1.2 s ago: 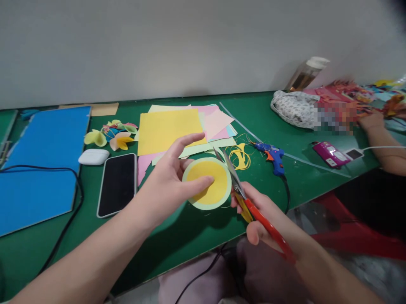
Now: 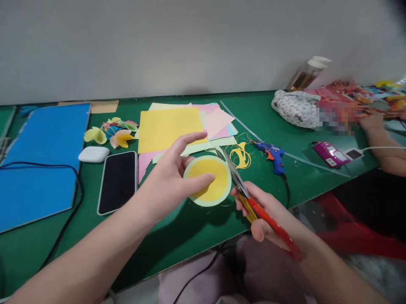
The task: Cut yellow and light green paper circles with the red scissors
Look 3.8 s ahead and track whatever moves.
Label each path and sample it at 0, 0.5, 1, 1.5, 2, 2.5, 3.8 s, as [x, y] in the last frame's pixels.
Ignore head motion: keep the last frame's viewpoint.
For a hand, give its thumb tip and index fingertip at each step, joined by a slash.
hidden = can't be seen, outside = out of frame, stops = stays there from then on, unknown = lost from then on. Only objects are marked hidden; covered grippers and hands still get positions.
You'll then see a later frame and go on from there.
scissors with red and yellow handles: [249, 203] [249, 202] [250, 202] [254, 198] [256, 179] [261, 158] [292, 163]
yellow paper circle: [208, 180] [209, 180] [209, 180] [210, 183] [208, 173] [207, 168] [209, 177]
light green paper circle: [207, 182] [208, 181] [208, 181] [209, 184] [208, 174] [207, 169] [250, 171]
left hand: [216, 173]/[205, 137] [216, 173]/[206, 136] [216, 174]/[206, 136] [217, 177]/[208, 138] [214, 167]/[206, 142] [216, 165]/[206, 153] [221, 171]/[200, 150]
right hand: [256, 236]/[232, 197] [256, 237]/[233, 197] [256, 234]/[233, 198] [266, 230]/[238, 199] [250, 171]/[238, 178] [267, 150]/[239, 152] [275, 167]/[269, 155]

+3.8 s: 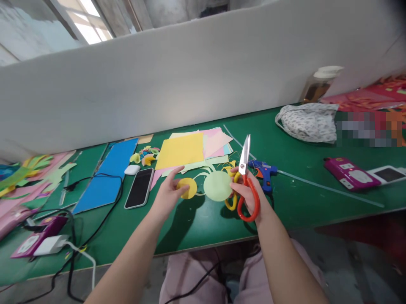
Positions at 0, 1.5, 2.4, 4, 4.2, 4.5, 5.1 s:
scissors with red and yellow handles: [244, 180] [221, 195] [223, 187] stops
yellow paper circle: [187, 188] [177, 199] stops
light green paper circle: [218, 186] [196, 198] stops
left hand: [191, 184]/[184, 167] [140, 191]/[131, 187] [146, 188]/[138, 183] unknown
right hand: [230, 183]/[232, 173] [220, 188]/[223, 180] [232, 265]/[227, 248] [214, 278]/[207, 274] [212, 282]/[206, 278] [194, 245]/[192, 243] [197, 180]/[206, 192]

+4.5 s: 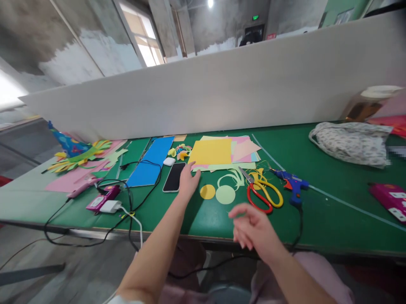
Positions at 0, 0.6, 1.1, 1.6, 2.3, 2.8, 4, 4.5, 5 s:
yellow paper circle: [207, 192] [207, 192] [207, 192] [207, 192] [207, 192] [207, 192] [206, 182] [226, 175] [233, 173]
left hand: [200, 166]/[197, 161] [237, 178]/[240, 166] [230, 176]/[231, 178] [227, 180]/[235, 166] [239, 196]/[242, 174] [205, 173]/[206, 164] [210, 185]/[207, 185] [236, 172]/[232, 170] [237, 173]/[242, 169]
right hand: [230, 225]/[228, 224] [241, 172]/[246, 184] [229, 179]/[235, 188] [236, 176]/[242, 186] [237, 181]/[247, 194] [249, 173]/[257, 179] [218, 192]/[216, 188] [231, 183]/[226, 176] [238, 177]/[240, 177]

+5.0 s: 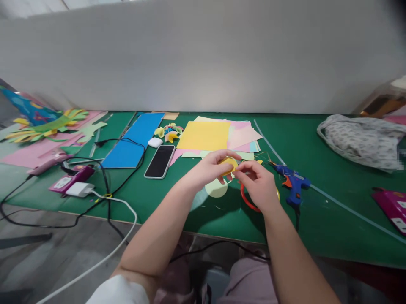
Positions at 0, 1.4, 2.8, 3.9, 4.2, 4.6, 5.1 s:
yellow paper circle: [229, 166] [223, 174] [217, 180] [218, 178] stops
left hand: [234, 168]/[240, 163] [222, 182]/[216, 166] [225, 184]/[216, 161] [220, 180]/[212, 162] [219, 180]/[213, 165] [217, 175]/[211, 162] [222, 178]/[217, 164]
right hand: [234, 172]/[237, 172] [228, 179]/[230, 175] [228, 181]/[228, 182] [226, 179]/[227, 182] [225, 179]/[226, 182] [227, 175]/[229, 179] [222, 179]/[225, 181]

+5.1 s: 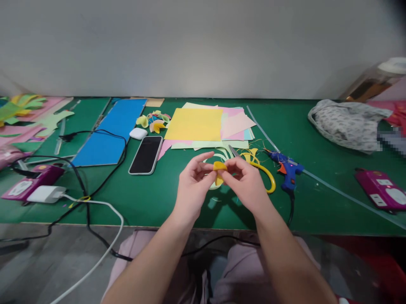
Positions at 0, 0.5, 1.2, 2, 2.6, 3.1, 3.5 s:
yellow paper circle: [219, 171] [219, 170] [219, 170] [223, 166] [228, 174] [230, 176] [232, 182]
left hand: [219, 171]/[213, 155] [220, 170]/[213, 157] [219, 168]/[215, 157] [223, 172]/[218, 158] [223, 179]/[231, 171] [223, 183]/[235, 174] [228, 187]/[237, 178]
right hand: [219, 171]/[223, 172] [222, 168]/[223, 168] [224, 174]/[219, 174] [223, 171]/[227, 171] [232, 173]/[230, 176] [234, 176]/[232, 181] [236, 180]/[235, 185]

